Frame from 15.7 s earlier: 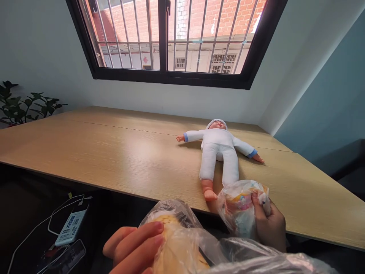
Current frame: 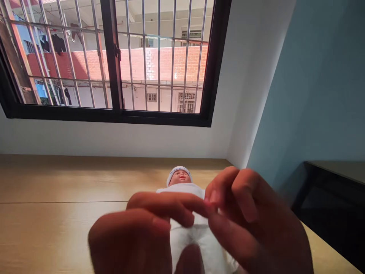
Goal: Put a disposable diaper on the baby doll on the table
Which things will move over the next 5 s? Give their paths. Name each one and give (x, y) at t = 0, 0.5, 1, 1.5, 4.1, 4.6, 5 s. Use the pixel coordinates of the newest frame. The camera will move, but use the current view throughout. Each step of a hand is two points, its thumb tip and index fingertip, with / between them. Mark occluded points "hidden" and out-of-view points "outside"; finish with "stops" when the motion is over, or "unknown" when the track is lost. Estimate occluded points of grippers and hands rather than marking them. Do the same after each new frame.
white printed disposable diaper: (197, 255) (197, 255) (197, 255) (197, 255) (170, 240) (177, 230) (189, 228)
baby doll in white outfit: (184, 205) (184, 205) (183, 221) (184, 220) (188, 204) stops
left hand: (190, 232)/(167, 218) outside/(183, 256) outside outside (181, 219)/(180, 226) (171, 208)/(176, 211) unknown
right hand: (203, 208)/(239, 222) (205, 259)/(206, 252) outside/(216, 246) outside (209, 211)/(208, 215) (204, 210)/(204, 215) (209, 213)/(208, 214)

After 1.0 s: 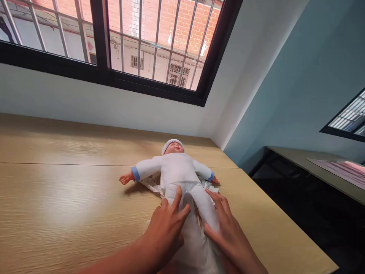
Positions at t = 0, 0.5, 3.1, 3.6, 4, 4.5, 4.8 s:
white printed disposable diaper: (191, 240) (191, 240) (185, 184) (181, 183) stops
baby doll in white outfit: (179, 179) (179, 179) (181, 169) stops
left hand: (169, 235)/(186, 211) (156, 224)/(173, 225) (181, 176)/(178, 182) (169, 170)/(172, 172) unknown
right hand: (209, 222)/(204, 193) (218, 223)/(197, 212) (201, 172)/(198, 176) (195, 173)/(193, 177) (197, 175)/(195, 177) stops

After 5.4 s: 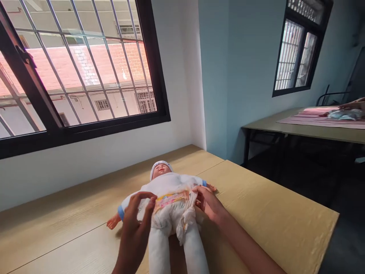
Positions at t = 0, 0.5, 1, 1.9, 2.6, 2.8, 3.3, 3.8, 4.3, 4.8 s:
white printed disposable diaper: (171, 208) (180, 203) (174, 192) (174, 192) (174, 192) (174, 192) (174, 192) (169, 206) (166, 210) (164, 210)
left hand: (155, 197)/(153, 200) (180, 186)/(179, 189) (191, 197)/(198, 195) (192, 202)/(196, 210) (198, 211)/(205, 219) (199, 216)/(204, 222) (194, 219)/(203, 225) (194, 214)/(198, 200) (187, 212)/(193, 206) (186, 210)/(191, 196)
right hand: (192, 183)/(190, 186) (197, 178)/(207, 192) (195, 198)/(219, 217) (194, 198)/(221, 216) (196, 207)/(227, 222) (196, 208)/(228, 225) (194, 209)/(228, 228) (201, 179)/(206, 183) (194, 216)/(199, 217) unknown

